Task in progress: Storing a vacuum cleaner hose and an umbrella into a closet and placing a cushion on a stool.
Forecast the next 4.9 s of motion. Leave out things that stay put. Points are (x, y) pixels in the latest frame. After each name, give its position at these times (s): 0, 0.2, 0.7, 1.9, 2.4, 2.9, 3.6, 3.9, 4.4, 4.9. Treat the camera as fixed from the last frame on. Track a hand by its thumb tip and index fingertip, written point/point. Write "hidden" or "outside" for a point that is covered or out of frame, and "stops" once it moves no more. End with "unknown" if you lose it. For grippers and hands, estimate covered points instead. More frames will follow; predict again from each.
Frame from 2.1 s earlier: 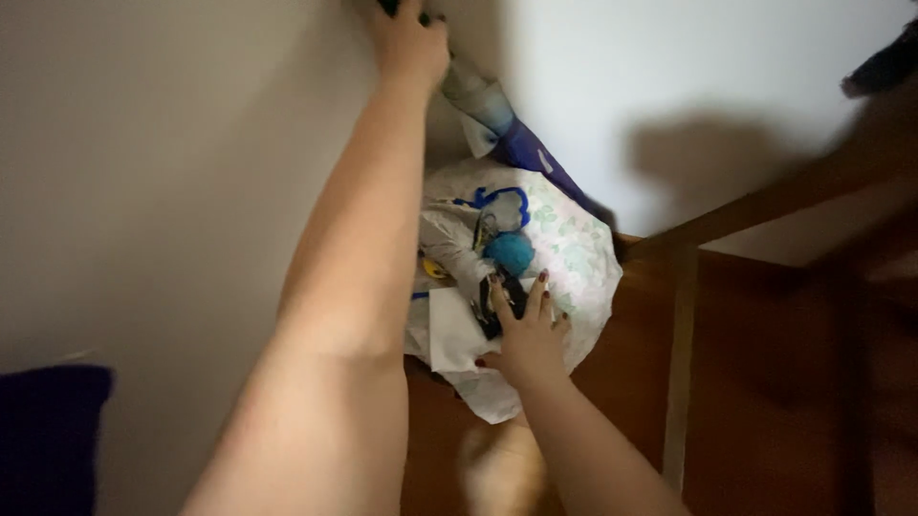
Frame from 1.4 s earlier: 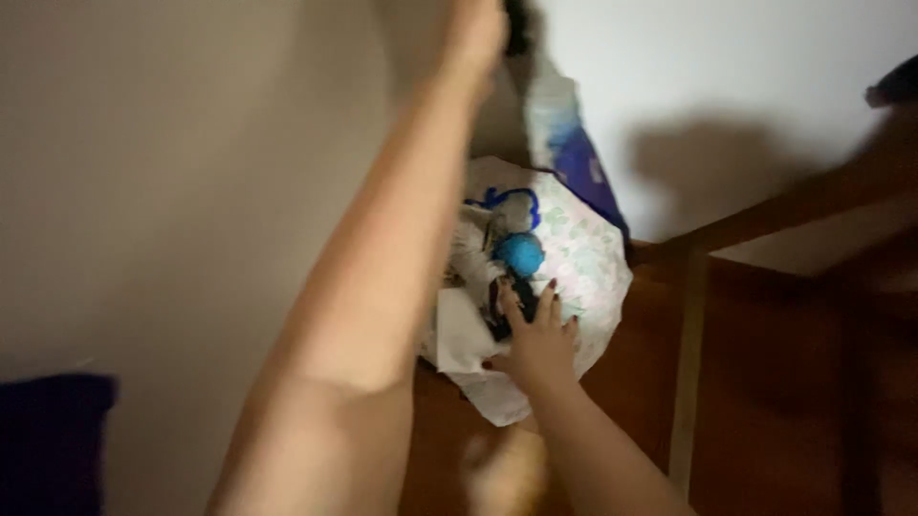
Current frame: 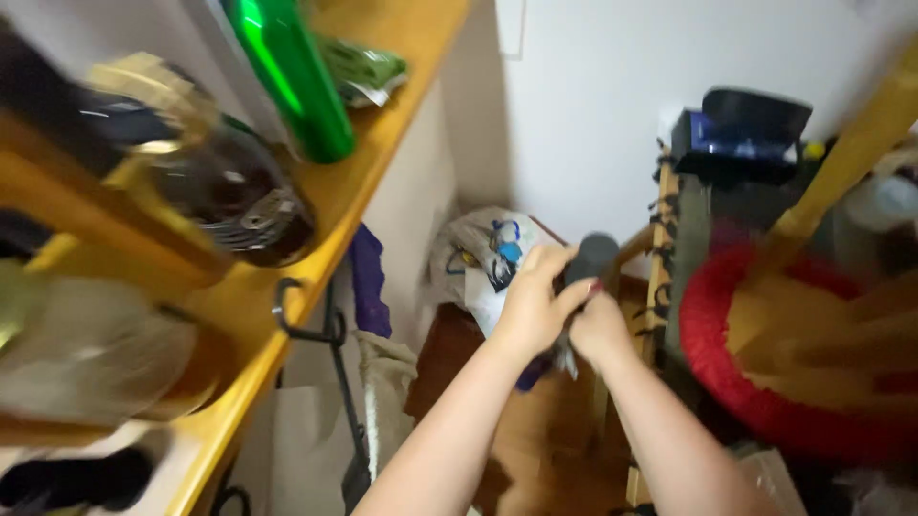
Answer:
folded blue and grey umbrella with black handle: (568, 318) (555, 367) outside hidden hidden hidden hidden hidden hidden hidden
left hand: (588, 292)/(568, 250) (589, 329)/(574, 281) outside/(523, 485) unknown
right hand: (568, 304)/(566, 288) (549, 358)/(540, 339) outside/(506, 503) unknown

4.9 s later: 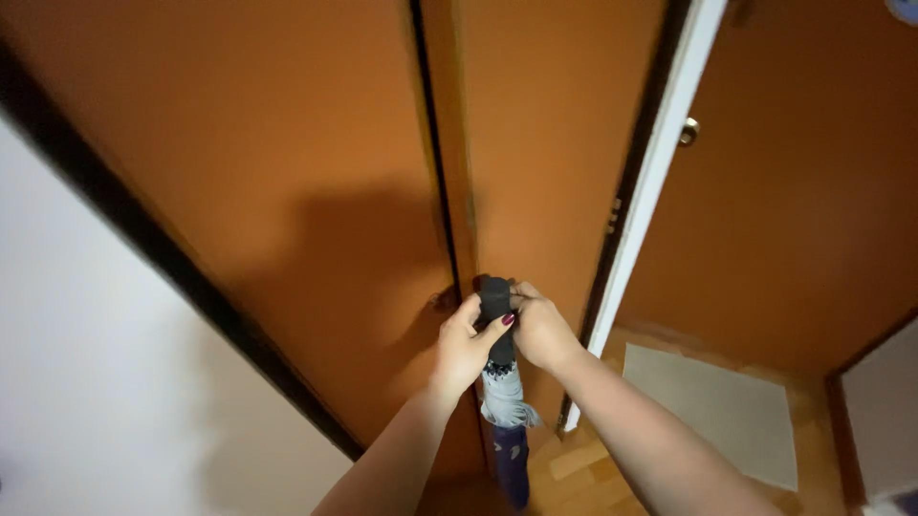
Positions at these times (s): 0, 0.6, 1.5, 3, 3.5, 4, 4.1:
folded blue and grey umbrella with black handle: (502, 397) (599, 353) (703, 408) (416, 437) (392, 439) (432, 438) (428, 439)
wooden closet door with leashes on its inner side: (545, 215) (479, 153) (479, 153) (455, 219) (514, 208) (671, 154) (671, 154)
left hand: (508, 317)/(502, 301) (620, 287)/(606, 271) (690, 365)/(676, 344) (355, 295)/(326, 251) (362, 287)/(382, 251) (436, 399)/(451, 353) (436, 402)/(446, 354)
right hand: (514, 320)/(501, 303) (606, 286)/(599, 267) (647, 307)/(642, 262) (412, 409)/(419, 378) (389, 397)/(395, 364) (433, 398)/(438, 361) (429, 400)/(432, 362)

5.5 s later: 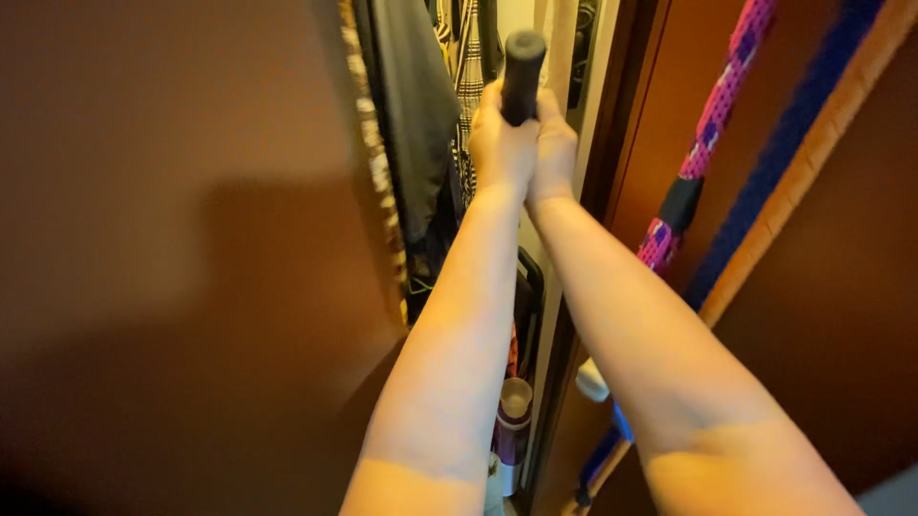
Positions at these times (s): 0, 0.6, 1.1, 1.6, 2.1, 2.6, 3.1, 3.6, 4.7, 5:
folded blue and grey umbrella with black handle: (518, 107) (489, 130) (496, 178) (493, 176) (504, 165) (494, 176) (491, 176) (498, 158) (490, 211) (483, 206)
left hand: (529, 117)/(508, 74) (493, 147)/(480, 121) (466, 214)/(464, 201) (463, 275)/(464, 269) (452, 265)/(450, 258) (442, 246)/(439, 238) (447, 258)/(444, 252) (449, 254)/(448, 247) (457, 260)/(458, 253) (462, 260)/(463, 249)
right hand: (519, 108)/(514, 97) (501, 121)/(490, 126) (494, 142)/(513, 131) (489, 141)/(509, 128) (513, 106)/(535, 99) (501, 127)/(523, 118) (486, 135)/(506, 122) (494, 106)/(517, 95) (482, 177)/(498, 165) (493, 151)/(506, 114)

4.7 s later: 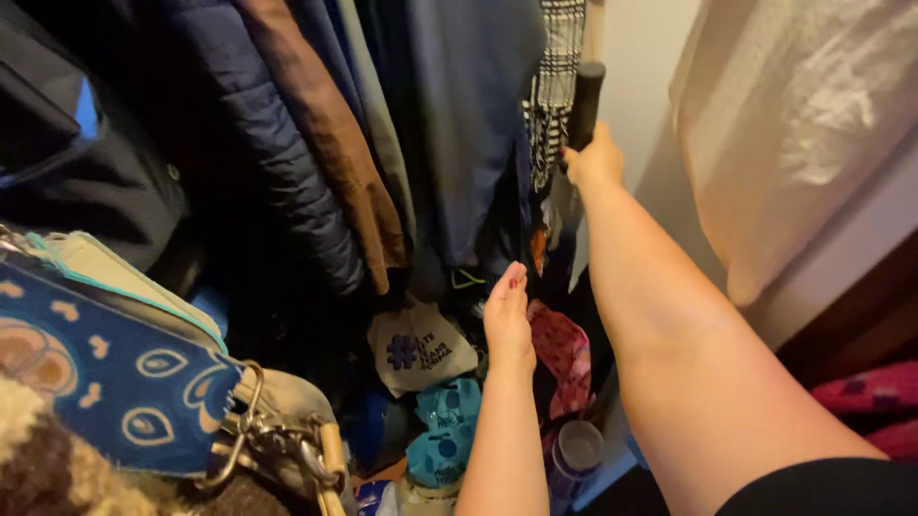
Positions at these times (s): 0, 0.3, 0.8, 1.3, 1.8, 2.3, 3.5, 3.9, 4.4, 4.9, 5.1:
folded blue and grey umbrella with black handle: (568, 201) (559, 199) (559, 174) (550, 180) (545, 193) hidden (554, 266) (554, 266) (554, 266) (554, 266) hidden
plain wooden closet door: (27, 486) (27, 486) (27, 486) (27, 486) (27, 486) (27, 486) (27, 486) (27, 486) (27, 486) (27, 486) outside
left hand: (514, 281)/(516, 265) (521, 281)/(523, 261) (523, 259)/(527, 237) (517, 263)/(518, 241) (524, 259)/(527, 237) (538, 282)/(532, 249) unknown
right hand: (561, 151)/(589, 132) (585, 114)/(616, 51) (575, 112)/(571, 43) (529, 83)/(543, 79) (548, 153)/(560, 114) (535, 167)/(581, 117) unknown

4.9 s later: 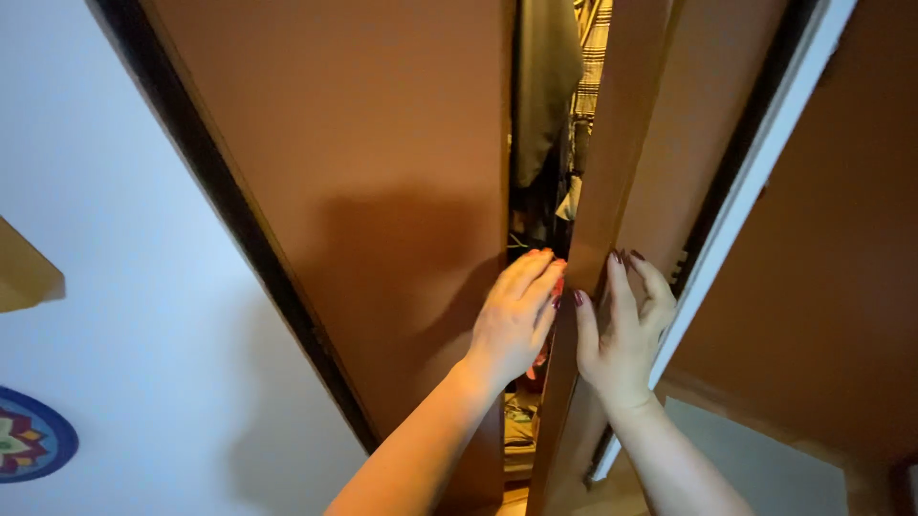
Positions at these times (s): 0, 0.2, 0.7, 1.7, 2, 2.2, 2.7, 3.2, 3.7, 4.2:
wooden closet door with leashes on its inner side: (653, 215) (633, 213) (633, 204) (633, 196) (627, 193) (625, 191) (635, 189) (662, 186) (662, 186) hidden
plain wooden closet door: (366, 215) (369, 210) (370, 193) (372, 214) (360, 220) (367, 224) (381, 226) (478, 267) (478, 267) hidden
left hand: (554, 303)/(561, 262) (506, 288)/(503, 258) (502, 328)/(498, 316) (496, 333)/(505, 307) (499, 329)/(509, 303) (506, 336)/(511, 312) (519, 341)/(505, 317) (415, 326)/(345, 304) outside unknown
right hand: (580, 296)/(618, 257) (550, 275)/(576, 235) (526, 245)/(546, 200) (527, 251)/(547, 198) (520, 253)/(531, 196) (512, 254)/(528, 200) (513, 274)/(540, 215) (530, 289)/(572, 232) (309, 479)/(311, 375) unknown

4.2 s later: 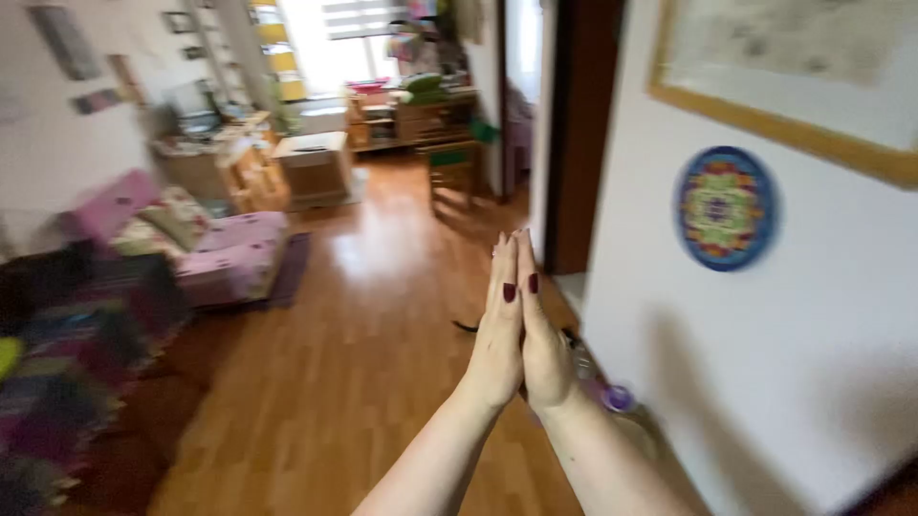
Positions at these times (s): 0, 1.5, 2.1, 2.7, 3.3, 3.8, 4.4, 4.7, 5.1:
left hand: (512, 291)/(512, 241) (106, 270)/(91, 252) outside outside outside outside outside outside outside
right hand: (539, 281)/(524, 236) (117, 261)/(96, 249) outside outside outside outside outside outside outside

